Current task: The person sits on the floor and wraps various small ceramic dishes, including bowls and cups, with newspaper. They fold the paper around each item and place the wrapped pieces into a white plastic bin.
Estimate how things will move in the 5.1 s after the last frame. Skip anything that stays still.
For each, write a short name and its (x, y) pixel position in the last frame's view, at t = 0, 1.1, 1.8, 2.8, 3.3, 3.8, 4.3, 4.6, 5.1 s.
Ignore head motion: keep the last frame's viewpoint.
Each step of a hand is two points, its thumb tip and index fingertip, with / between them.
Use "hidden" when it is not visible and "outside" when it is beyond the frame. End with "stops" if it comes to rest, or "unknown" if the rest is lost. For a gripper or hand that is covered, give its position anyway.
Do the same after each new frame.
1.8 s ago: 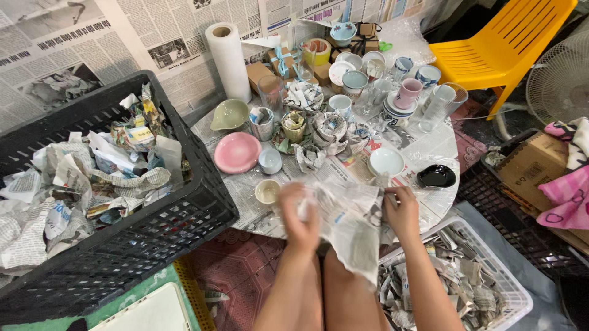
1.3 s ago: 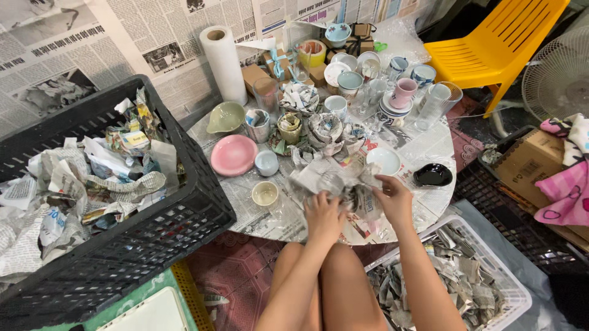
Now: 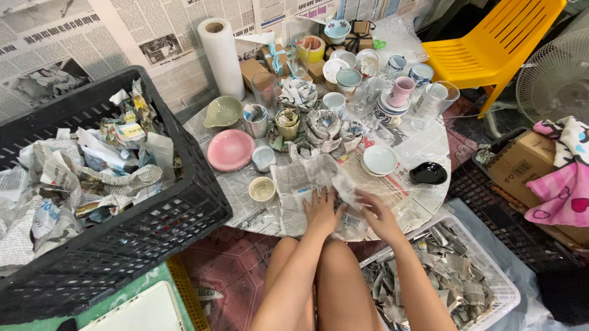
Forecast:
beige ceramic cup: (262, 189) (261, 190) (320, 190) (327, 194) (319, 194) hidden hidden hidden hidden
crumpled newspaper sheet: (315, 191) (321, 192) (321, 192) (332, 189) (331, 190) (324, 191) (322, 194) (322, 193) (320, 190)
left hand: (346, 204)/(332, 185) (273, 205)/(237, 181) (328, 203)/(308, 174) (333, 211)/(316, 180) (328, 202)/(314, 182) (323, 199)/(319, 188) (328, 208)/(326, 192) (327, 194)/(321, 177) (324, 201)/(323, 196)
right hand: (360, 210)/(356, 191) (336, 212)/(341, 194) (339, 210)/(343, 195) (355, 190)/(366, 178) (347, 178)/(353, 172) (344, 191)/(341, 184) (336, 207)/(330, 194) (332, 205)/(331, 198) (329, 196)/(328, 190)

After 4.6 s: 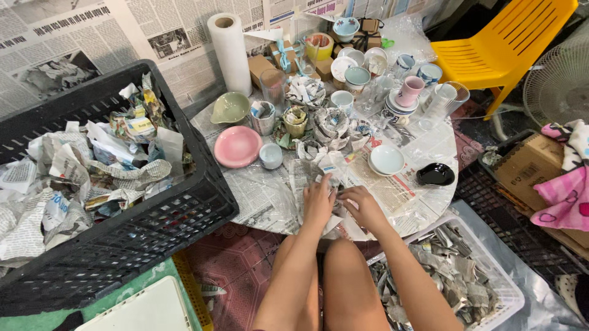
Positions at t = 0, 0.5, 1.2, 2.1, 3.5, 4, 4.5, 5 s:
left hand: (336, 192)/(330, 175) (333, 199)/(331, 195) (332, 193)/(331, 183) (332, 194)/(325, 185) (312, 189)/(292, 189) (335, 188)/(322, 171) (336, 198)/(332, 195) (323, 196)/(309, 184)
right hand: (341, 204)/(340, 196) (337, 195)/(337, 189) (344, 199)/(347, 195) (352, 218)/(357, 203) (336, 214)/(342, 206) (346, 226)/(346, 215) (337, 218)/(339, 202) (337, 216)/(338, 203)

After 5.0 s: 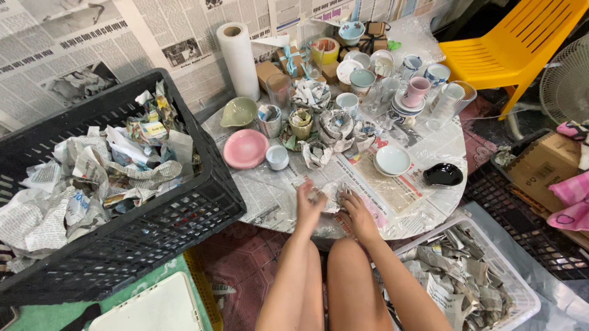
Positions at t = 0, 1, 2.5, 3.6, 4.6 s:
crumpled newspaper sheet: (335, 198) (338, 201) (343, 200) (336, 197) (435, 144)
left hand: (325, 195)/(311, 185) (341, 211)/(332, 203) (335, 202)/(335, 197) (330, 198)/(323, 189) (382, 167)/(381, 157)
right hand: (339, 215)/(340, 202) (345, 215)/(343, 193) (337, 213)/(339, 210) (325, 215)/(350, 182) (421, 155)/(448, 137)

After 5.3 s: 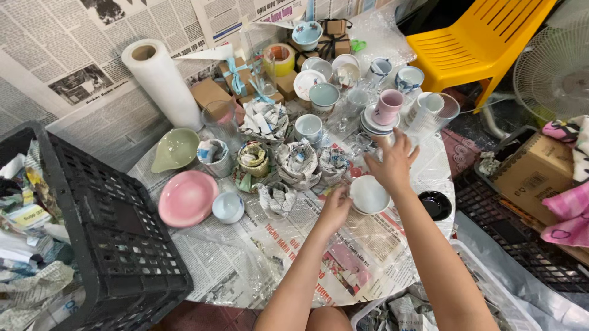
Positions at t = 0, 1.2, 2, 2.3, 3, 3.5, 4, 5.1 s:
crumpled newspaper sheet: (387, 152) (395, 166) stops
small clear glass: hidden (329, 255) (337, 290) hidden hidden hidden hidden hidden
newspaper sheet with blue stripe: hidden hidden hidden hidden (428, 326) (449, 328) (433, 318) (345, 317)
left hand: (350, 198)/(345, 186) (327, 255)/(321, 239) (345, 289)/(332, 280) outside outside outside/(408, 311) (415, 302)/(415, 298) outside/(322, 306)
right hand: (366, 159)/(375, 138) (330, 260)/(335, 243) (400, 316)/(412, 297) (440, 325)/(449, 314) (423, 307)/(425, 296) (488, 325)/(495, 319) outside outside/(373, 324)

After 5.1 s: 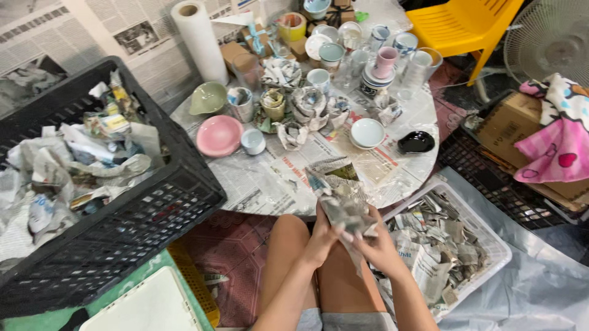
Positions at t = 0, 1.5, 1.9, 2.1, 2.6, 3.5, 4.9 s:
small clear glass: hidden (330, 177) (330, 177) (333, 168) (386, 106) hidden hidden
newspaper sheet with blue stripe: (342, 200) (271, 254) (273, 207) (277, 180) (311, 142) (311, 135) (299, 155)
left hand: (340, 225)/(326, 199) (268, 217)/(260, 198) (264, 183)/(255, 176) (276, 178)/(265, 162) (329, 141)/(323, 140) (347, 165)/(339, 136) (219, 145)/(205, 160)
right hand: (353, 236)/(363, 209) (318, 222)/(325, 203) (331, 176)/(351, 157) (326, 176)/(331, 166) (372, 117)/(385, 108) (358, 92)/(375, 67) (305, 200)/(307, 162)

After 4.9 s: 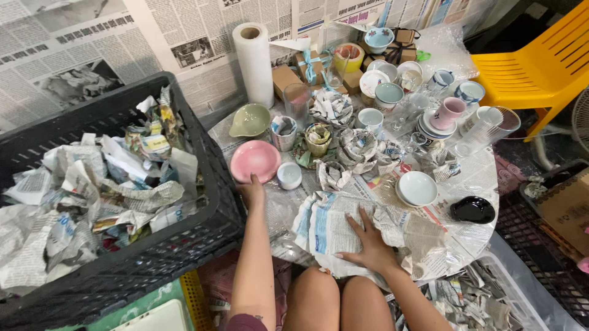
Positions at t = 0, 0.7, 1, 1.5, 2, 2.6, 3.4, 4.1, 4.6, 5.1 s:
newspaper sheet with blue stripe: (354, 232) (372, 246) (372, 246) (371, 254) (375, 255) (393, 247) (392, 270) (368, 248) (380, 249) (383, 252)
pink ceramic dish: (255, 162) (258, 140) (344, 205) (316, 204) (306, 211) (313, 215) (325, 228) (356, 232) hidden hidden
left hand: (254, 173)/(237, 185) (259, 172)/(241, 169) (319, 219)/(310, 207) (302, 223)/(289, 215) (293, 230)/(281, 224) (292, 230)/(283, 221) (304, 234)/(294, 222) (337, 223)/(330, 219) (321, 223)/(314, 217) (329, 236)/(309, 209)
right hand: (339, 258)/(346, 215) (340, 259)/(350, 214) (353, 260)/(367, 217) (362, 261)/(358, 247) (361, 263)/(359, 257) (381, 232)/(378, 228) (388, 222)/(386, 211) (374, 241)/(363, 228) (358, 274)/(350, 252) (413, 246)/(459, 253)

